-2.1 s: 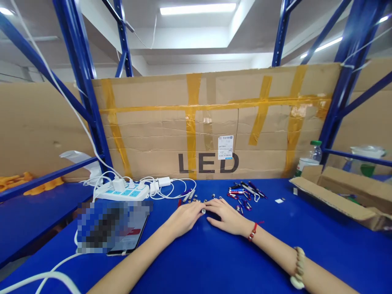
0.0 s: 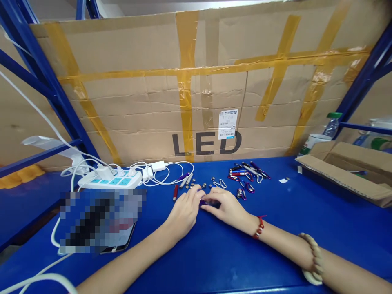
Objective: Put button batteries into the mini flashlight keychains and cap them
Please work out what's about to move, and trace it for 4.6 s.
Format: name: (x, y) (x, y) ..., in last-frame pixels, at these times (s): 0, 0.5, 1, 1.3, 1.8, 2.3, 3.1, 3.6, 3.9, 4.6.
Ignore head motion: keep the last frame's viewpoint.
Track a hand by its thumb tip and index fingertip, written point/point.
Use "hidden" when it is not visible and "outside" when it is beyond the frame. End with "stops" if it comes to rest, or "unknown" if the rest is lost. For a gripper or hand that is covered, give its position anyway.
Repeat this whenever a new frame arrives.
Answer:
purple mini flashlight body: (207, 201) (209, 186) (201, 195) (193, 189) (191, 191) (199, 196) (200, 199) (200, 200) (192, 190) (197, 193)
silver button battery: hidden (207, 206) (205, 204) (203, 203) (209, 190) (204, 192) (204, 195) hidden hidden hidden
left hand: (196, 200)/(202, 193) (197, 197)/(203, 186) (197, 196)/(201, 191) (191, 191)/(193, 187) (196, 194)/(194, 193) (201, 201)/(202, 196) (201, 203)/(202, 200) (202, 203)/(202, 200) (195, 193)/(193, 190) (199, 197)/(200, 191)
right hand: (202, 205)/(203, 203) (208, 192)/(207, 190) (204, 207)/(201, 195) (205, 207)/(202, 205) (207, 199)/(207, 201) (209, 195)/(206, 193) (208, 200)/(205, 198) (207, 202)/(205, 200) (208, 200)/(206, 192) (211, 196)/(210, 195)

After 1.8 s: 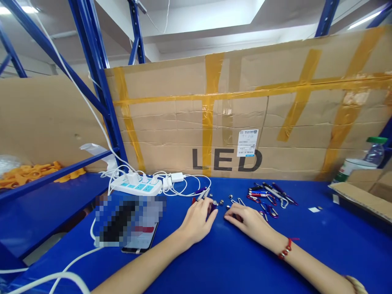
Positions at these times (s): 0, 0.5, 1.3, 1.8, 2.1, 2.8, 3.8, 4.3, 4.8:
purple mini flashlight body: (211, 205) (218, 211) (219, 215) (219, 216) (211, 205) (216, 208) (219, 214) (218, 212) (209, 205)
left hand: (215, 210)/(213, 208) (220, 217)/(221, 213) (221, 219)/(221, 216) (221, 219)/(221, 216) (214, 208)/(212, 204) (218, 213)/(219, 207) (221, 218)/(222, 214) (218, 214)/(219, 210) (214, 210)/(210, 206)
right hand: (226, 216)/(225, 219) (229, 212)/(226, 210) (228, 217)/(225, 215) (227, 220)/(224, 216) (228, 217)/(225, 208) (230, 214)/(228, 213) (226, 215)/(227, 214) (226, 216)/(224, 211) (229, 214)/(224, 212)

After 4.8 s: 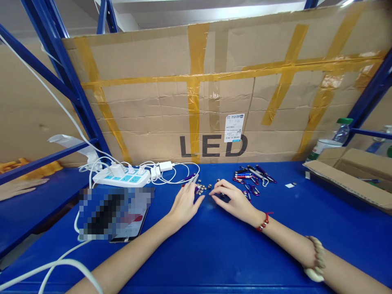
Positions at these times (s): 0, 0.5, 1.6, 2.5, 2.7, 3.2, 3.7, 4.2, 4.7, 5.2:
purple mini flashlight body: (197, 190) (200, 195) (201, 195) (203, 198) (203, 198) (203, 198) (204, 197) (205, 198) (205, 199) (201, 193)
silver button battery: hidden hidden (206, 205) (206, 208) (207, 207) (208, 206) (210, 193) (208, 197) hidden hidden
left hand: (201, 195)/(198, 191) (201, 200)/(202, 199) (204, 195)/(203, 197) (206, 196)/(204, 198) (206, 197)/(204, 199) (207, 198)/(203, 201) (207, 199)/(204, 200) (209, 200)/(206, 200) (209, 202)/(207, 201) (205, 194)/(204, 194)
right hand: (215, 196)/(210, 195) (213, 199)/(209, 199) (209, 206)/(206, 203) (208, 211)/(205, 210) (208, 210)/(206, 208) (208, 209)/(209, 206) (213, 196)/(210, 195) (213, 200)/(209, 197) (214, 203)/(209, 199) (215, 196)/(214, 191)

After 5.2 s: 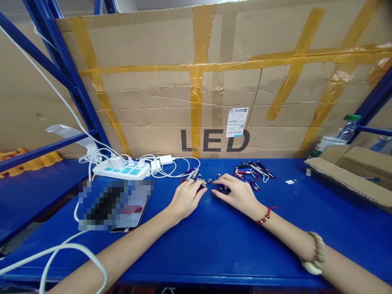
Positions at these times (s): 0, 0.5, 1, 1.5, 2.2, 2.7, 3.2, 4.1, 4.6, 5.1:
small flashlight end cap: hidden hidden (216, 191) (212, 190) (208, 185) (204, 181) (207, 184) (202, 188) (204, 188) (204, 185)
right hand: (215, 190)/(214, 185) (216, 192)/(215, 187) (215, 194)/(215, 190) (213, 192)/(211, 190) (200, 176)/(198, 174) (203, 179)/(200, 176) (203, 183)/(205, 177) (204, 189)/(204, 193) (202, 188)/(208, 193) (202, 184)/(210, 191)

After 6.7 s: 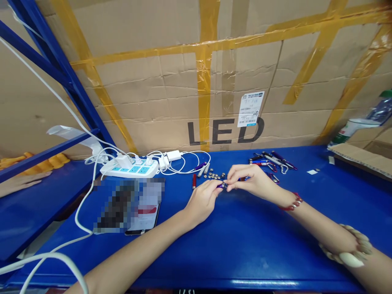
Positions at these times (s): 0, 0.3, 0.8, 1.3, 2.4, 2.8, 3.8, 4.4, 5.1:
small flashlight end cap: (225, 185) (224, 188) hidden hidden hidden hidden (221, 178) (220, 180) (223, 186)
left hand: (220, 188)/(224, 186) (220, 190)/(225, 189) (220, 189)/(226, 186) (219, 186)/(226, 179) (218, 185)/(222, 178) (217, 184)/(221, 178) (218, 183)/(222, 175) (217, 184)/(220, 177) (218, 190)/(221, 188)
right hand: (228, 188)/(227, 190) (225, 191)/(227, 194) (223, 189)/(232, 191) (221, 181)/(230, 185) (222, 181)/(226, 185) (221, 181)/(226, 185) (224, 179)/(224, 180) (222, 181)/(224, 180) (226, 186)/(225, 190)

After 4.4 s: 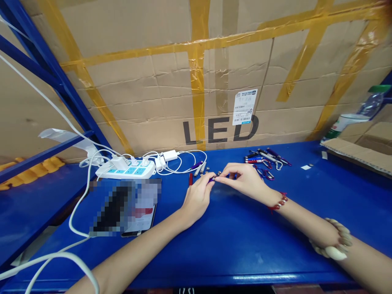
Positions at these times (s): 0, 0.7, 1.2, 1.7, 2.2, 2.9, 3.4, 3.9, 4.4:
purple mini flashlight body: (211, 180) (213, 185) (214, 188) (213, 186) (213, 185) (217, 187) (216, 184) (217, 189) (214, 188)
small flashlight end cap: (215, 178) (218, 185) (219, 188) (219, 184) (219, 183) (222, 186) (220, 184) (221, 190) (219, 187)
left hand: (212, 182)/(215, 175) (214, 188)/(216, 186) (215, 189)/(217, 189) (215, 187)/(216, 187) (216, 186)/(219, 182) (218, 190)/(224, 185) (216, 187)/(219, 191) (217, 193)/(222, 194) (216, 191)/(216, 190)
right hand: (217, 179)/(219, 178) (220, 184)/(220, 189) (219, 191)/(224, 190) (218, 187)/(226, 188) (218, 186)/(224, 186) (220, 189)/(227, 186) (224, 187)/(218, 182) (222, 190)/(223, 193) (219, 191)/(223, 190)

